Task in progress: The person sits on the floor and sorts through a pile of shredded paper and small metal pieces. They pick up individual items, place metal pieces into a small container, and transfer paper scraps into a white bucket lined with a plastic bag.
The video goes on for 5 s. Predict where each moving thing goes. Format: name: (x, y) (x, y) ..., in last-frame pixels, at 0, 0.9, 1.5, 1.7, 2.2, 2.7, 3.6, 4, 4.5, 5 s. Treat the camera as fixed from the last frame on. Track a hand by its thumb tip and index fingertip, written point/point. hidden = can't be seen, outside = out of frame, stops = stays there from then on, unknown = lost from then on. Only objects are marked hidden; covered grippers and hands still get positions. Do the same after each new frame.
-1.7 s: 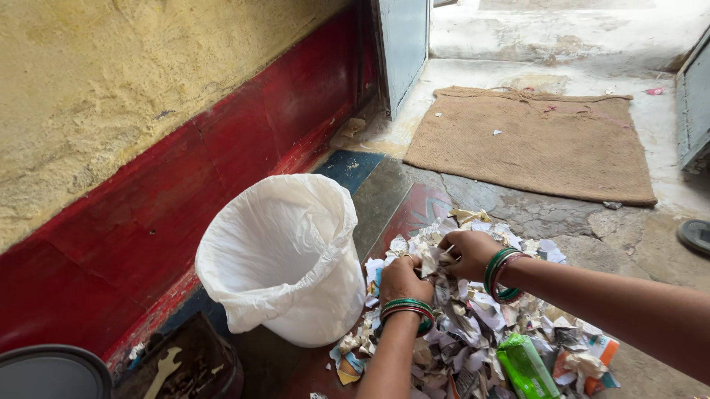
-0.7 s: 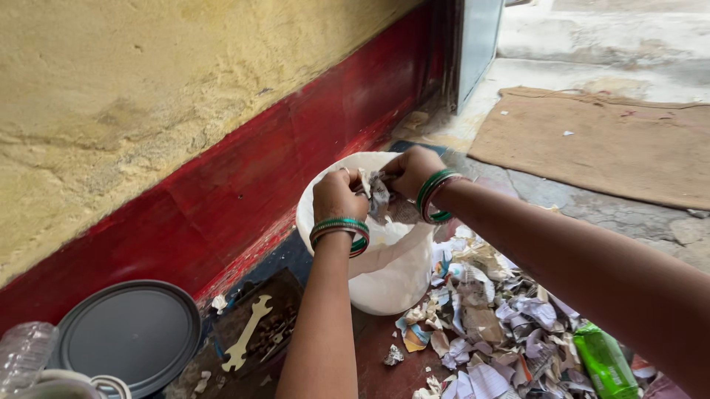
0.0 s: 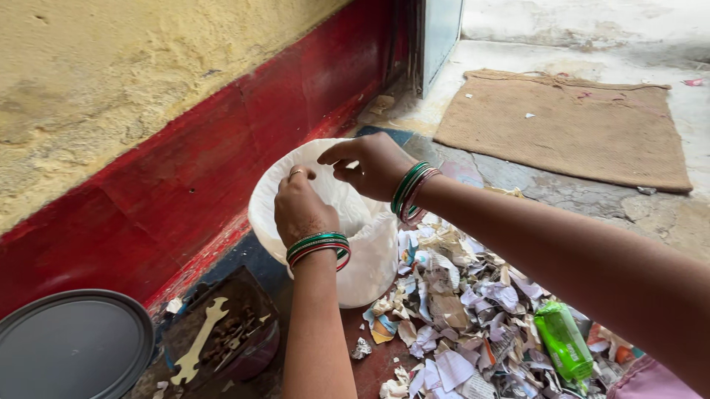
small handful of crumpled paper scraps: hidden hidden (434, 246) (438, 240) (414, 190) (350, 178) hidden hidden hidden hidden
left hand: (314, 200)/(310, 177) (447, 281)/(436, 254) (436, 253)/(433, 243) (434, 243)/(435, 235) (427, 200)/(415, 179) (348, 186)/(347, 170) (337, 200)/(335, 173) (453, 224)/(453, 210) (458, 283)/(459, 271) (461, 249)/(454, 245)
right hand: (339, 172)/(325, 162) (460, 267)/(437, 227) (442, 252)/(434, 245) (448, 244)/(435, 233) (425, 182)/(417, 180) (362, 177)/(349, 173) (383, 167)/(376, 160) (465, 217)/(457, 209) (496, 304)/(467, 261) (476, 259)/(468, 247)

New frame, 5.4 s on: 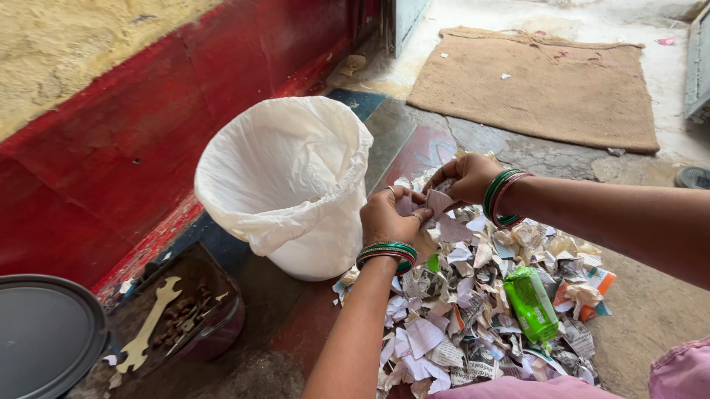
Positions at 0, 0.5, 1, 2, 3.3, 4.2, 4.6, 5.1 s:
handful of lilac and brown paper scraps: (430, 207) (386, 170) (287, 156) hidden hidden hidden hidden hidden
handful of beige and white paper scraps: hidden hidden hidden hidden (378, 251) (310, 161) (298, 180) hidden
left hand: (430, 214)/(418, 200) (384, 166)/(370, 157) (277, 161)/(270, 140) (361, 195)/(367, 187) (387, 253)/(373, 255) (294, 158)/(289, 152) (286, 200)/(287, 176) (324, 186)/(328, 180)
right hand: (444, 199)/(429, 191) (400, 140)/(382, 134) (292, 140)/(277, 128) (371, 193)/(376, 188) (394, 245)/(377, 245) (315, 147)/(298, 136) (315, 169)/(298, 144) (347, 200)/(340, 202)

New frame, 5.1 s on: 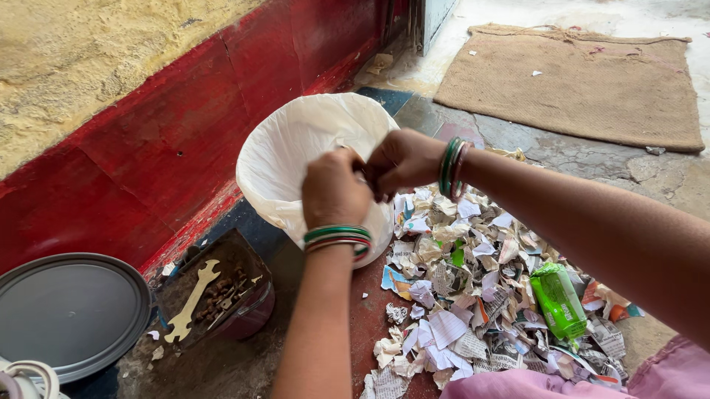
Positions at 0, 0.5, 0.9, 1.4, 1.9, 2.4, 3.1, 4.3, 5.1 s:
handful of lilac and newsprint paper scraps: hidden hidden hidden (407, 263) (440, 215) (378, 149) hidden hidden hidden
handful of printed and white paper scraps: hidden hidden hidden hidden hidden hidden hidden (423, 263) (422, 213)
left hand: (359, 173)/(363, 167) (415, 239)/(413, 235) (401, 309)/(382, 259) (399, 277)/(401, 267) (411, 217)/(418, 208) (344, 157)/(346, 139) (325, 164)/(319, 143) (415, 284)/(418, 250) (411, 225)/(412, 215)
right hand: (378, 188)/(372, 189) (428, 263)/(424, 253) (433, 296)/(390, 237) (424, 261)/(405, 254) (437, 207)/(424, 201) (382, 136)/(366, 124) (350, 133)/(344, 119) (454, 286)/(424, 275) (430, 215)/(428, 208)

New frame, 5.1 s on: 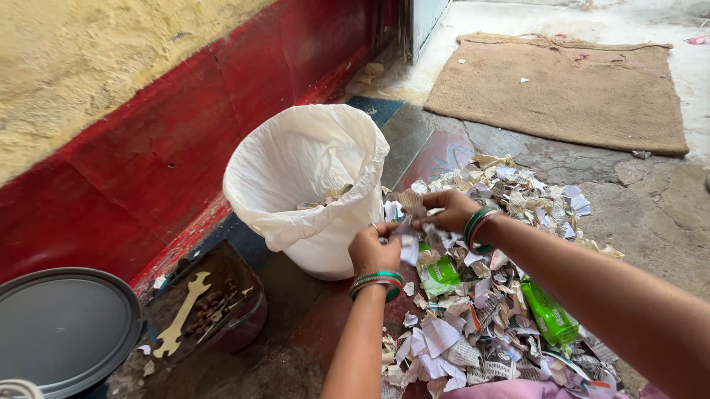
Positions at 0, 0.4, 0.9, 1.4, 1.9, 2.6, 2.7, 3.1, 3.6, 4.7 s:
handful of printed and white paper scraps: (408, 224) (394, 169) (329, 184) hidden hidden hidden hidden hidden hidden hidden
small thin metal piece: hidden hidden hidden hidden hidden hidden hidden (374, 310) (249, 292) hidden
left hand: (397, 236)/(398, 226) (378, 177)/(376, 167) (298, 176)/(287, 169) (386, 267)/(384, 272) (364, 381)/(354, 361) (372, 348)/(371, 337) (376, 353)/(372, 338) (374, 318)/(372, 312) (239, 290)/(240, 288) (367, 397)/(361, 386)
right hand: (417, 225)/(414, 218) (400, 166)/(394, 163) (334, 151)/(344, 131) (377, 312)/(362, 313) (423, 310)/(415, 308) (412, 366)/(401, 368) (410, 373)/(400, 375) (386, 310)/(383, 305) (268, 287)/(256, 274) (387, 373)/(371, 379)

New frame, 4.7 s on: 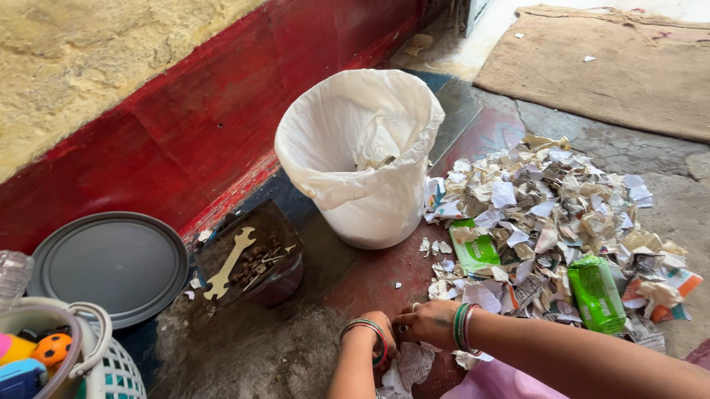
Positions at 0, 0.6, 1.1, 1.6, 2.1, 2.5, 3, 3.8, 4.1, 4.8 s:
metal nut: (393, 329) (382, 250) (290, 247) (286, 237) stops
handful of torn newspaper scraps: hidden hidden hidden hidden (405, 314) (428, 275) (428, 266) (358, 142) (378, 151) hidden
left hand: (395, 359)/(388, 348) (384, 264)/(386, 258) (281, 254)/(286, 249) (258, 236)/(267, 231) (365, 291)/(365, 291) (411, 283)/(403, 256) (416, 262)/(420, 252) (344, 149)/(353, 126) (340, 146)/(354, 124) (354, 128)/(354, 115)
right hand: (419, 337)/(402, 341) (389, 253)/(386, 249) (297, 242)/(288, 231) (352, 367)/(317, 359) (424, 316)/(405, 310) (442, 267)/(430, 241) (438, 262)/(435, 253) (369, 133)/(362, 124) (382, 127)/(375, 120) (374, 123)/(367, 117)

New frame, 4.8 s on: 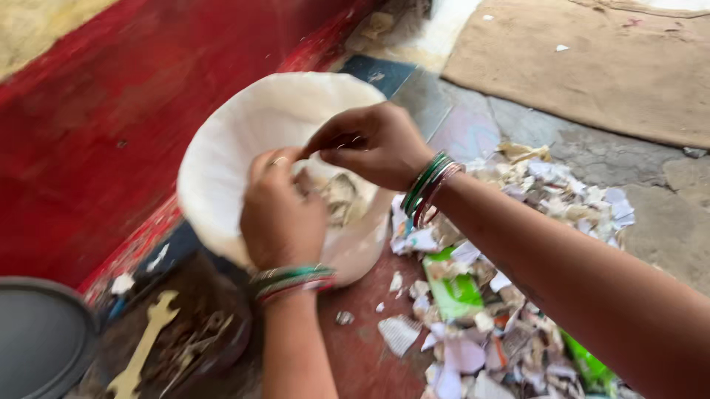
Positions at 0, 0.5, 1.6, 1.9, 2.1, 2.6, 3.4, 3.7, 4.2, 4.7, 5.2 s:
white bucket lined with a plastic bag: (300, 183) (305, 162) (340, 186) (326, 178) stops
handful of lilac and cream paper scraps: hidden hidden hidden hidden hidden hidden (467, 218) (483, 218) (459, 189) (338, 165) hidden
left hand: (301, 172)/(299, 153) (294, 163)/(286, 158) (369, 171)/(363, 186) (377, 161)/(371, 154) (458, 119)/(452, 94) (515, 212)/(507, 178) (465, 239)/(455, 215) (484, 235)/(474, 227) (447, 202)/(440, 189) (316, 185)/(312, 172) (398, 188)/(393, 177)
right hand: (328, 164)/(318, 154) (331, 173)/(313, 174) (378, 175)/(377, 174) (391, 162)/(386, 157) (466, 134)/(450, 121) (527, 188)/(518, 182) (487, 215)/(474, 208) (492, 214)/(487, 204) (462, 180)/(461, 169) (361, 175)/(345, 147) (407, 188)/(397, 174)

